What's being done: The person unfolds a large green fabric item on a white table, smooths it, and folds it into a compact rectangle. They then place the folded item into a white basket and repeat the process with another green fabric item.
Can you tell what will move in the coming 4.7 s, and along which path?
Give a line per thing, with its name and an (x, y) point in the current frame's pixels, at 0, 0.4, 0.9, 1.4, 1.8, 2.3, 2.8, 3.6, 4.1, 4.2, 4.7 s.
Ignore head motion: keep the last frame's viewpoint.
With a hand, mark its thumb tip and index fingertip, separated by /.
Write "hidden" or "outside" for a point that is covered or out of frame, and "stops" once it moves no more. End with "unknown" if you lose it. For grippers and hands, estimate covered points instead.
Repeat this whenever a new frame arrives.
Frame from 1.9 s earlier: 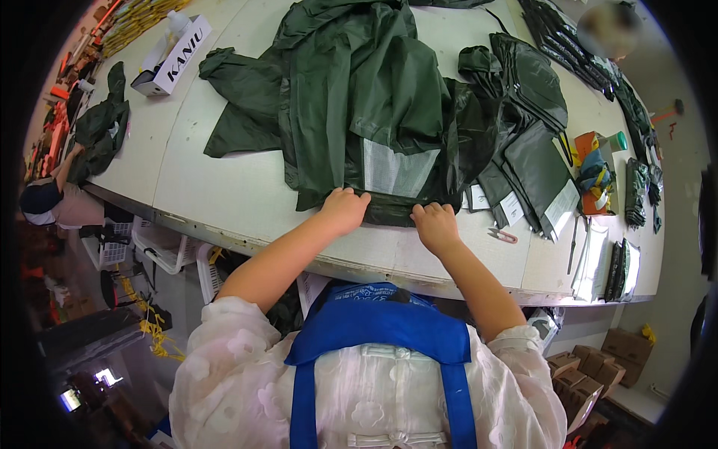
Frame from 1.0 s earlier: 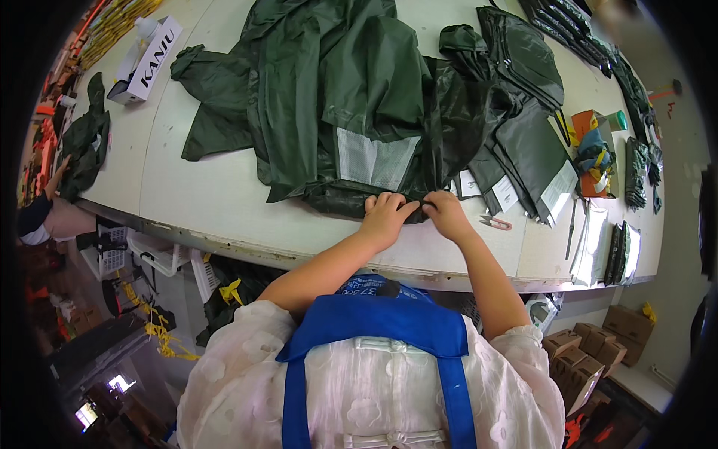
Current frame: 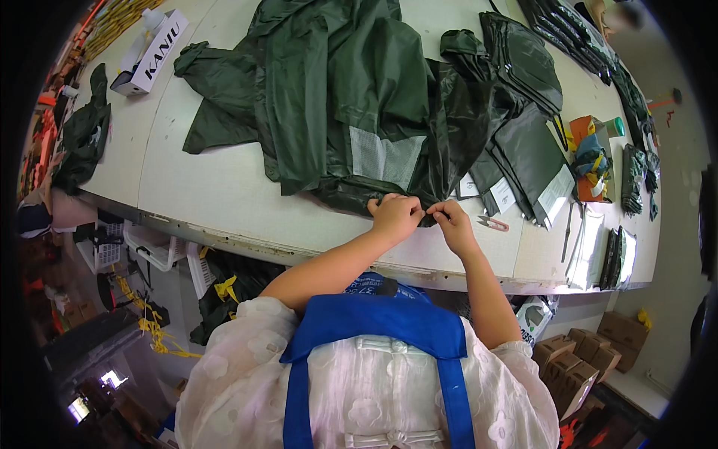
dark green raincoat: (342, 107) (343, 107) (346, 103) (338, 104) (339, 126) (327, 149) (303, 142) (272, 144) (271, 144) (280, 140) (289, 133)
small thread snips: (494, 223) (494, 223) (494, 223) (490, 220) (494, 231) (419, 200) (373, 177) (269, 215) (303, 177) (301, 172) (354, 217)
left hand: (422, 217)/(415, 216) (421, 219)/(413, 218) (358, 189)/(353, 187) (316, 211)/(319, 198) (386, 254)/(385, 245) (283, 189)/(268, 168) (182, 227)/(178, 219) (261, 256)/(264, 232) (250, 209)/(270, 195) (247, 188)/(266, 168) (269, 212)/(270, 182)
right hand: (435, 215)/(432, 212) (436, 218)/(436, 213) (459, 219)/(463, 215) (489, 227)/(491, 222) (500, 238)/(502, 231) (422, 208)/(432, 192) (367, 186)/(370, 175) (288, 229)/(276, 202) (315, 194)/(316, 161) (333, 209)/(341, 151) (365, 206)/(350, 172)

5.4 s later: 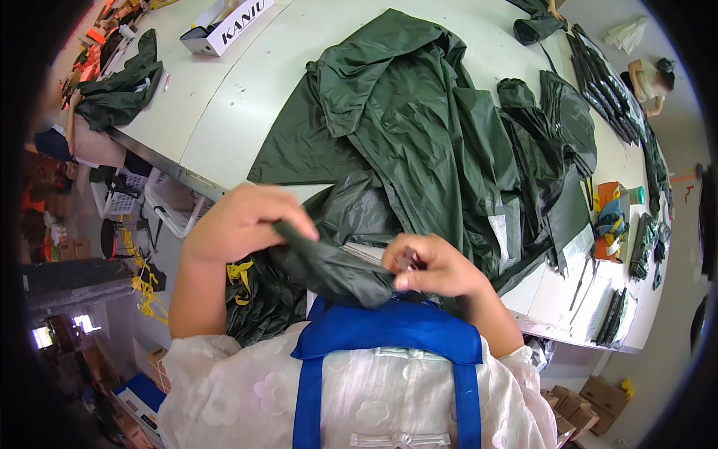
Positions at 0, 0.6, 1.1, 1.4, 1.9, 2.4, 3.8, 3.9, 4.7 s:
dark green raincoat: (404, 146) (389, 149) (396, 135) (384, 128) (377, 164) (377, 171) (391, 171) (387, 177) (377, 166)
small thread snips: (411, 260) (439, 222) (538, 178) (542, 208) (446, 290) hidden (484, 274) (519, 243) hidden
left hand: (291, 233)/(306, 230) (338, 153)/(333, 146) (288, 38)/(291, 29) (245, 63)/(255, 42) (241, 184)/(224, 171) (166, 130)/(170, 125) (267, 152)/(271, 149) (281, 150)/(283, 148) (227, 131)/(239, 120)
right hand: (398, 274)/(395, 255) (429, 233)/(429, 231) (519, 187)/(516, 179) (523, 219)/(516, 213) (445, 296)/(451, 273) (530, 304)/(530, 298) (494, 274)/(486, 259) (516, 238)/(522, 225) (492, 201)/(508, 184)

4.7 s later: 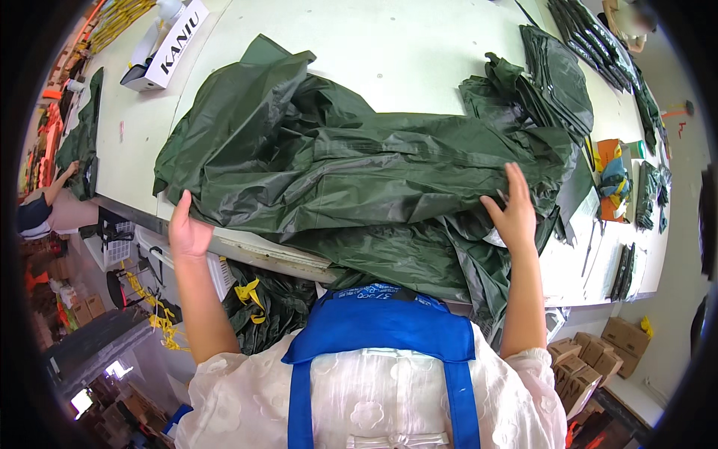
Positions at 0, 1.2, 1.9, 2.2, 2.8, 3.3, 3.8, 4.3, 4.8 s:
dark green raincoat: (359, 180) (328, 181) (344, 202) (346, 203) (352, 193) stops
small thread snips: hidden (414, 149) (493, 229) (446, 285) (446, 254) (445, 227) (458, 231) (456, 236) (506, 179)
left hand: (185, 191)/(195, 171) (355, 210)/(354, 203) (323, 245)/(342, 224) (306, 258)/(289, 242) (408, 262)/(418, 246) (401, 255)/(402, 249) (396, 253)/(393, 250) (399, 260)/(397, 260) (387, 248)/(387, 238)
right hand: (493, 196)/(508, 175) (430, 149)/(419, 141) (475, 222)/(472, 218) (436, 266)/(437, 264) (449, 248)/(445, 239) (437, 222)/(437, 218) (448, 234)/(456, 223) (442, 240)/(451, 228) (490, 181)/(502, 170)

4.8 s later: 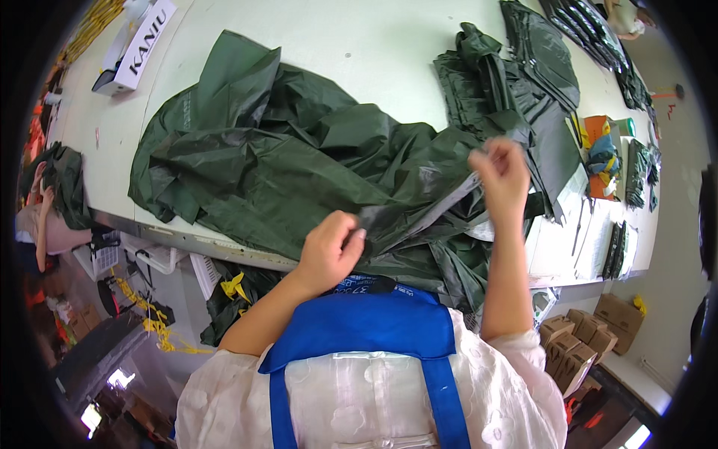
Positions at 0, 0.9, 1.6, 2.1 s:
dark green raincoat: (325, 177) (320, 172) (302, 191) (289, 199)
small thread snips: (487, 157) (390, 294) (469, 194) (473, 194)
left hand: (359, 236)/(358, 225) (421, 172)/(433, 138) (361, 169)/(372, 139) (353, 191)/(359, 159)
right hand: (469, 160)/(482, 148) (402, 273)/(388, 259) (429, 231)/(437, 192) (437, 217)/(444, 181)

